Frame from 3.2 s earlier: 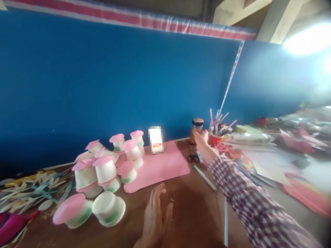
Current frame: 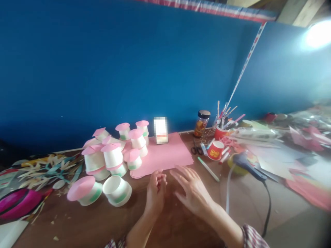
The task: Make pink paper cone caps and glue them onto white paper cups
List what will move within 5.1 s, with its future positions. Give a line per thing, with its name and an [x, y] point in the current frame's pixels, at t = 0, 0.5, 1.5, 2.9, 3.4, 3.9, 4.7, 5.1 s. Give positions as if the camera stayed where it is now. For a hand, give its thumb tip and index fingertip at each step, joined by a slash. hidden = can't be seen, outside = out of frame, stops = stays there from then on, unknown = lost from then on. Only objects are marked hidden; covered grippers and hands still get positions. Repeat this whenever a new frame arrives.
pink paper circle: [138, 173] [138, 173] [138, 173] [137, 173] [138, 171] [138, 173] [161, 163] hidden
left hand: [164, 178]/[161, 171] [162, 177]/[159, 170] [170, 206]/[170, 190] [143, 211]/[143, 199] [144, 211]/[145, 199] [144, 211]/[147, 199] stops
right hand: [176, 189]/[171, 174] [172, 175]/[167, 163] [168, 178]/[162, 170] [141, 173]/[140, 173] [147, 170]/[146, 173] [146, 173]/[143, 179] [170, 161]/[169, 162] [152, 175]/[152, 177]

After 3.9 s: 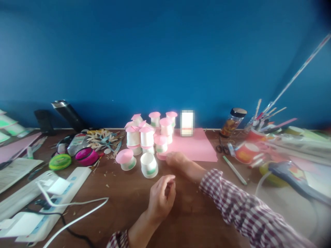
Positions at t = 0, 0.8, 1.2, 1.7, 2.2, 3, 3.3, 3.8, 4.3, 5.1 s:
pink paper circle: [164, 156] [184, 152] hidden hidden hidden [185, 153] [184, 153] [183, 153] [182, 153] [188, 155]
left hand: [172, 185]/[174, 177] [173, 186]/[176, 178] [173, 186]/[176, 178] [172, 185]/[176, 178] [173, 187]/[176, 178] [174, 186]/[177, 179] [174, 187]/[177, 179] [174, 187]/[177, 179] [174, 186]/[177, 178] [180, 165]/[182, 163]
right hand: [171, 158]/[168, 162] [194, 153]/[192, 154] [177, 160]/[176, 162] [165, 160]/[163, 161] [172, 158]/[171, 159] [193, 150]/[191, 146] [174, 159]/[173, 161] [175, 155]/[176, 156] [185, 162]/[182, 145] [189, 157]/[188, 149]

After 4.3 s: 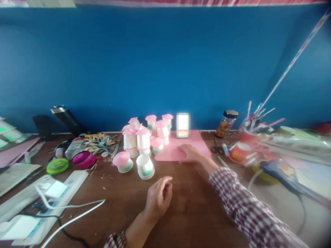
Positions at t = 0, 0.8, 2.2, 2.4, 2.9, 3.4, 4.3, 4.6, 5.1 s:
pink paper circle: [178, 154] [183, 156] [191, 158] [191, 158] [191, 158] [189, 157] [187, 157] [188, 161] [186, 162]
left hand: [169, 186]/[171, 179] [175, 166]/[178, 164] [215, 194]/[215, 196] [182, 174]/[184, 172] [175, 175]/[177, 170] [191, 169]/[191, 166] [182, 161]/[181, 160] stops
right hand: [181, 163]/[177, 147] [184, 158]/[184, 151] unknown

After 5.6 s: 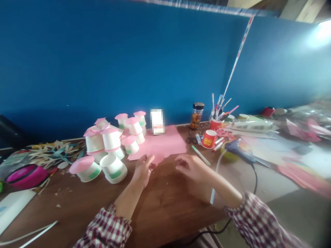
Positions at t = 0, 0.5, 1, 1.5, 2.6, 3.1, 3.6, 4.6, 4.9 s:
pink paper circle: [155, 154] [155, 155] [156, 155] [156, 155] [152, 158] [153, 154] [150, 153] stops
black-handled scissors: [191, 138] [191, 138] [191, 137] hidden [156, 157] [163, 154] [170, 150] [167, 155] [164, 162]
left hand: [155, 155]/[155, 156] [156, 155]/[156, 156] [156, 155]/[157, 155] [156, 155]/[156, 156] [152, 154]/[150, 156] [152, 153]/[150, 156] [150, 153]/[147, 154] stops
right hand: [178, 167]/[175, 162] [189, 155]/[188, 156] [189, 140]/[191, 139] unknown

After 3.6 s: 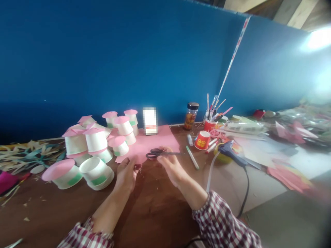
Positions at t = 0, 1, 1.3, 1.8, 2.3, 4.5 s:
black-handled scissors: [161, 153] [156, 158] [152, 166] [154, 161] [156, 159] [158, 168]
blue hot glue gun: [233, 152] [233, 152] [233, 152] [233, 152] [233, 152] [239, 146]
right hand: [158, 155]/[160, 148] [158, 155]/[152, 157] [154, 163]/[148, 163] [155, 160]/[149, 154] [157, 166]/[152, 153] [243, 152]/[241, 149]

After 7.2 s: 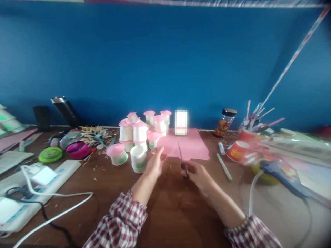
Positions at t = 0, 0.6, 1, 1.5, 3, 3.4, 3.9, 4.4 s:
black-handled scissors: [183, 162] [182, 174] [182, 172] [181, 172] [181, 171] [182, 172] [182, 172] [199, 155]
left hand: [165, 146]/[161, 148] [166, 147]/[162, 149] [168, 149]/[165, 151] [169, 150]/[167, 152] [170, 150]/[167, 152] [170, 150]/[168, 151] [169, 149]/[166, 150] [168, 149]/[164, 152]
right hand: [181, 172]/[180, 162] [176, 175]/[176, 170] [176, 174]/[175, 169] [176, 174]/[176, 169] [177, 174]/[177, 170] [177, 174]/[176, 170] [177, 175]/[177, 171] [200, 160]/[202, 161]

